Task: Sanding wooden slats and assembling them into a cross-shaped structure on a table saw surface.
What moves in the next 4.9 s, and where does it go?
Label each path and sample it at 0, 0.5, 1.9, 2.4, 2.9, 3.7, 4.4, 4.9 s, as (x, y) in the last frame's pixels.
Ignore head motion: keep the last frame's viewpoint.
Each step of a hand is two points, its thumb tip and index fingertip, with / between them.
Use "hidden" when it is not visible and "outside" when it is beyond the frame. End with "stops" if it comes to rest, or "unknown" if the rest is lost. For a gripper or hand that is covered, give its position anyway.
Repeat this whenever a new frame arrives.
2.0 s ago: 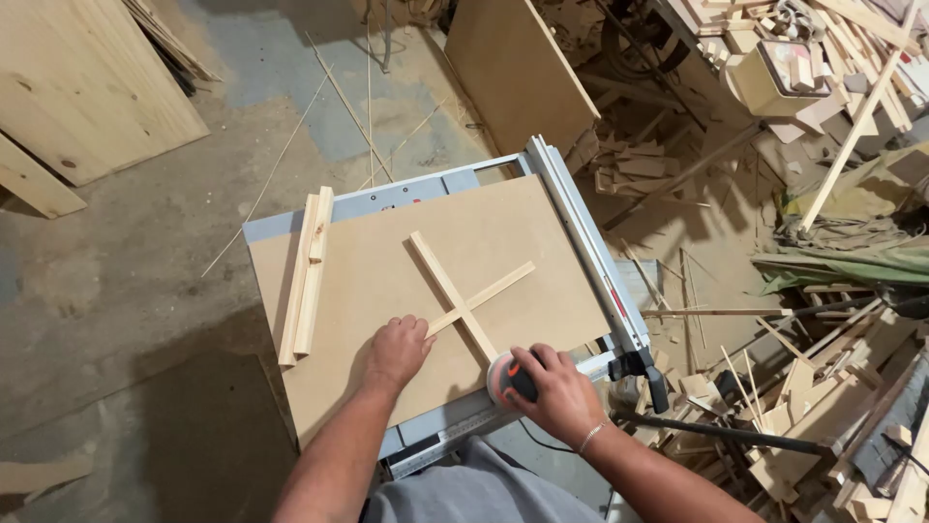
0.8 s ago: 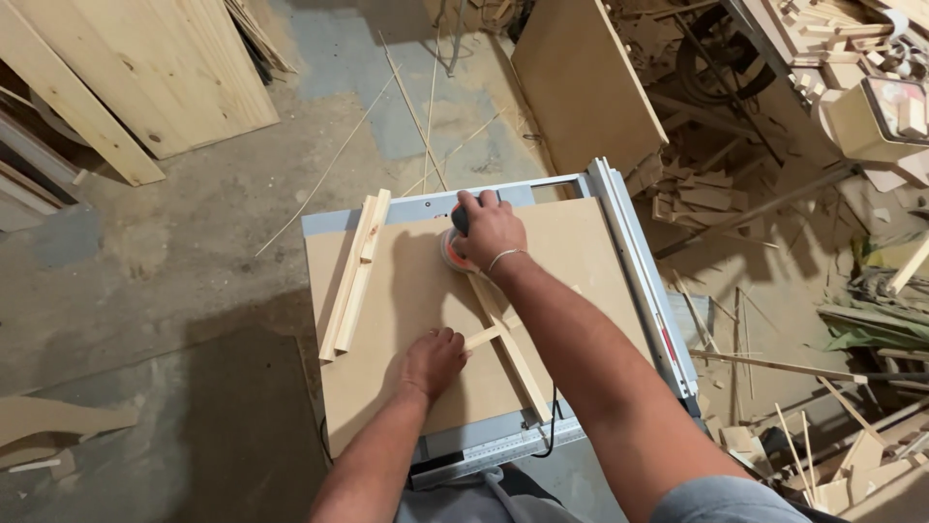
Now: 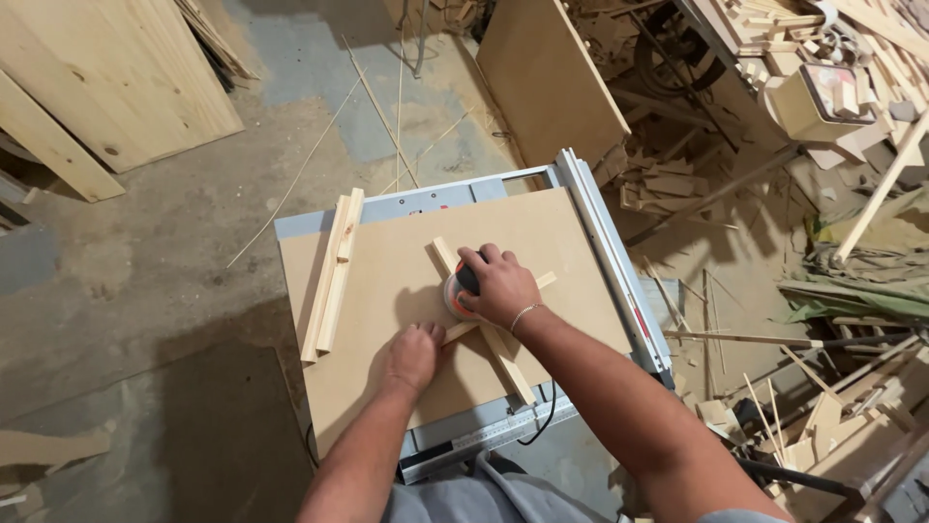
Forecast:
orange and black orbital sander: (469, 289) (503, 333) (497, 314) (510, 300) (506, 297) (530, 282) (557, 264) (531, 275)
right hand: (464, 300)/(464, 259) (501, 346)/(500, 302) (492, 329)/(494, 284) (507, 308)/(514, 265) (502, 307)/(506, 264) (527, 290)/(540, 244) (552, 264)/(566, 221) (527, 283)/(536, 238)

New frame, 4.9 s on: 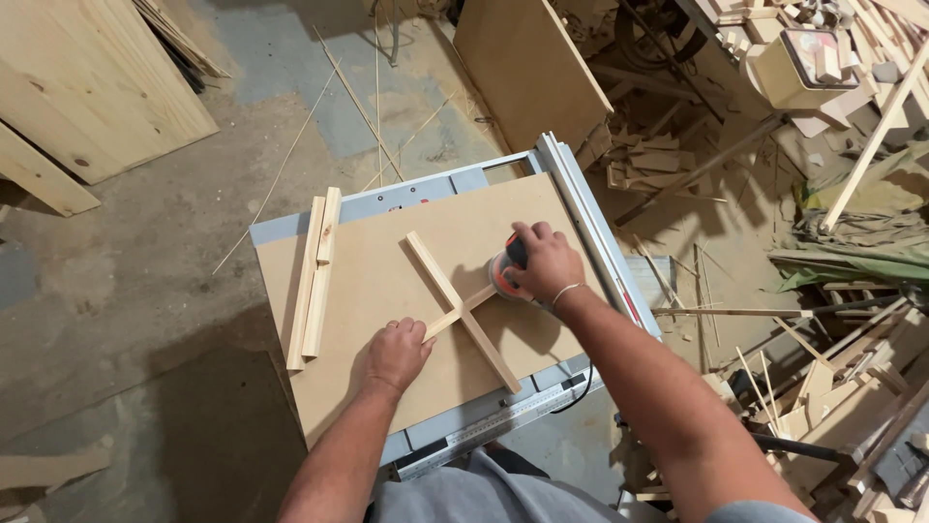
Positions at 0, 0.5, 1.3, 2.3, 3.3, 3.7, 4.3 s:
orange and black orbital sander: (514, 266) (461, 300) (537, 253) (448, 276) (416, 230) (427, 269) (493, 352)
right hand: (509, 274)/(517, 228) (460, 315)/(459, 269) (531, 254)/(546, 210) (448, 286)/(447, 239) (413, 232)/(414, 185) (427, 280)/(424, 233) (494, 366)/(494, 319)

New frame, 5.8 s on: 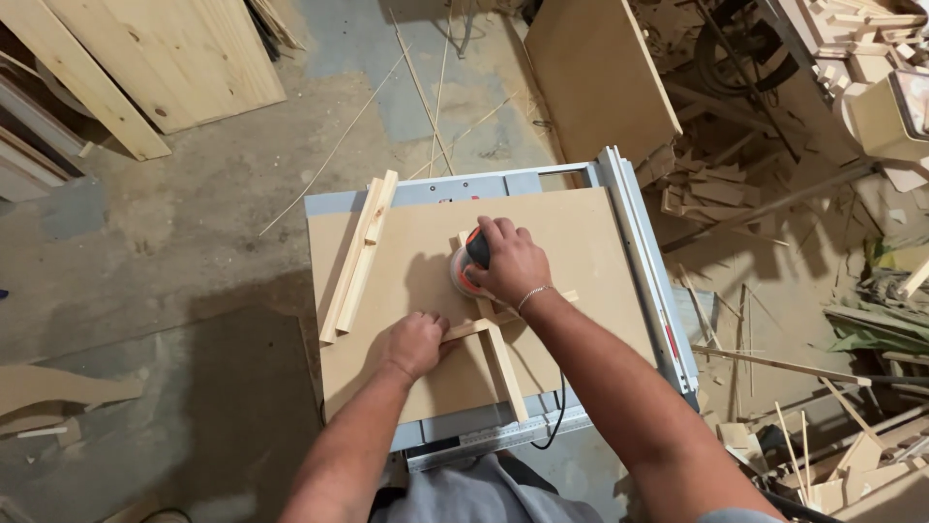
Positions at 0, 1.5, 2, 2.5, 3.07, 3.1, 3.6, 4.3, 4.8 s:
orange and black orbital sander: (475, 264) (490, 323) (514, 377) (540, 371) (532, 322) (530, 323) (492, 289) (479, 234) (482, 284)
left hand: (458, 345)/(441, 331) (459, 348)/(441, 332) (472, 299)/(488, 279) (459, 304)/(452, 276) (462, 340)/(447, 324) (462, 342)/(446, 327) stops
right hand: (471, 275)/(483, 222) (489, 340)/(490, 290) (510, 394)/(515, 344) (533, 387)/(546, 338) (527, 335)/(541, 286) (524, 337)/(537, 287) (488, 302)/(501, 253) (475, 236)/(489, 187) (480, 293)/(490, 245)

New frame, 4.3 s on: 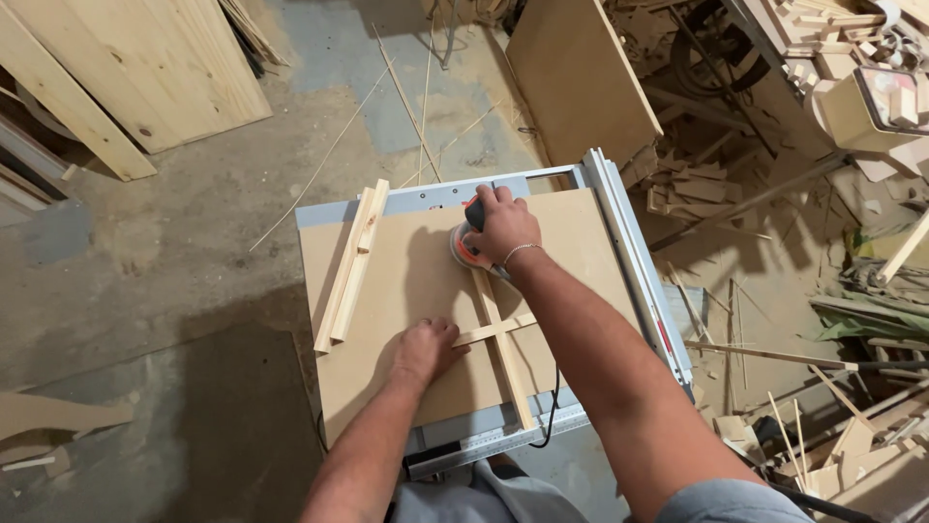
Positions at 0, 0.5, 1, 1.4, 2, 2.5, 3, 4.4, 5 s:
wooden slat cross: (496, 328) (500, 327) (499, 321) (498, 319) (494, 320) (498, 320) (499, 318) (468, 302) (465, 295)
orange and black orbital sander: (473, 238) (478, 287) (513, 366) (536, 415) (504, 323) (525, 299) (579, 283) (602, 309) (598, 309)
left hand: (465, 352)/(450, 338) (466, 349)/(451, 335) (468, 344)/(447, 335) (469, 343)/(448, 332) (463, 335)/(450, 332) (465, 342)/(448, 333) (470, 341)/(448, 334) (435, 347)/(421, 341) (456, 353)/(461, 360)
right hand: (470, 240)/(481, 192) (477, 296)/(485, 249) (512, 386)/(518, 335) (533, 435)/(543, 391) (504, 338)/(511, 291) (526, 307)/(535, 263) (578, 284)/(593, 244) (604, 308)/(633, 275) (600, 315)/(616, 277)

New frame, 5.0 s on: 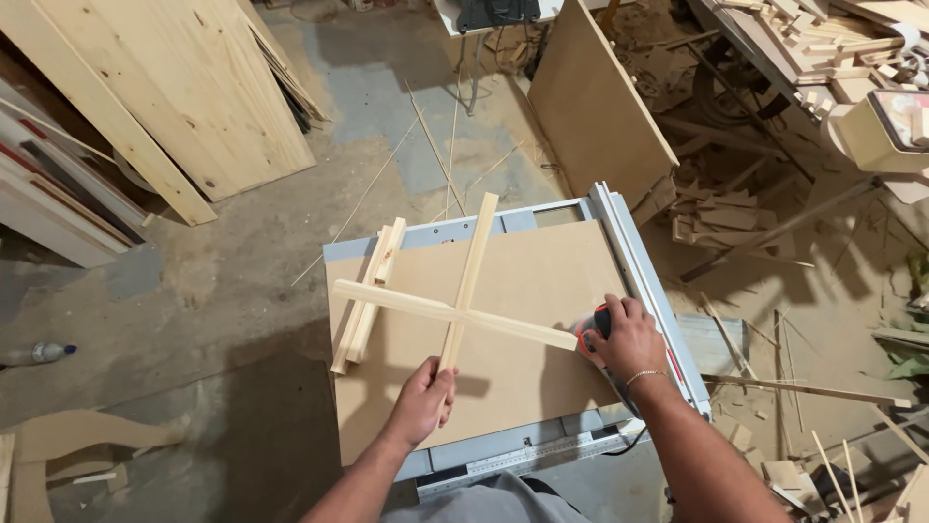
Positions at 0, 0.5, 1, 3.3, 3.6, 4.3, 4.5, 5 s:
wooden slat cross: (460, 315) (464, 318) (469, 319) (488, 347) stops
orange and black orbital sander: (599, 333) (602, 334) (599, 334) (621, 341) stops
white sandpaper sheet: hidden hidden hidden outside outside (684, 446) (629, 443) (522, 393)
left hand: (449, 369)/(456, 376) (466, 387)/(467, 380) (471, 385)/(472, 379) unknown
right hand: (593, 336)/(608, 299) (592, 336)/(608, 299) (592, 336)/(607, 302) outside outside (702, 486)/(692, 434) (629, 476)/(634, 413) (512, 439)/(526, 387)

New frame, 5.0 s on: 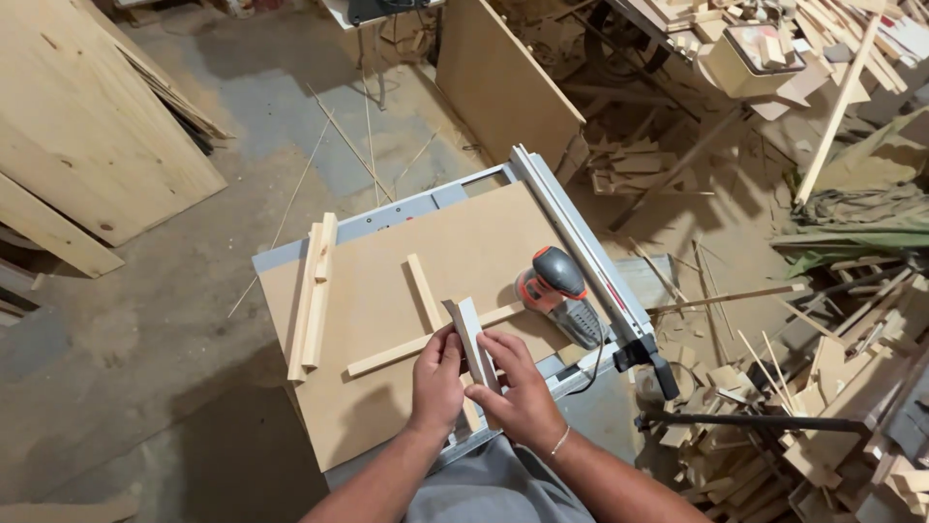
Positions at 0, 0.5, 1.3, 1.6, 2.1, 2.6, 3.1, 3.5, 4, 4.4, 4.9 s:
wooden slat cross: (438, 336) (438, 336) (438, 336) (444, 335) (459, 348) (457, 344) (453, 346) (452, 344) (430, 359) (425, 356) (434, 340)
white sandpaper sheet: (473, 346) (443, 340) (461, 379) (516, 340) (522, 279) (463, 324) (530, 279) (468, 322) (547, 295) (540, 341) (497, 332)
left hand: (454, 336)/(464, 323) (429, 342)/(435, 325) (439, 365)/(426, 360) (415, 355)/(401, 350) (440, 367)/(420, 389) (433, 366)/(416, 386) (428, 368)/(408, 388) (428, 368)/(410, 388) (397, 371)/(382, 364) (438, 398)/(415, 393) (434, 384)/(425, 382)
right hand: (471, 390)/(475, 338) (456, 389)/(448, 352) (459, 388)/(472, 382) (518, 350)/(526, 348) (524, 309)/(523, 289) (487, 343)/(480, 328) (540, 309)/(533, 286) (494, 320)/(488, 333) (551, 322)/(550, 303) (542, 362)/(542, 343) (496, 353)/(497, 336)

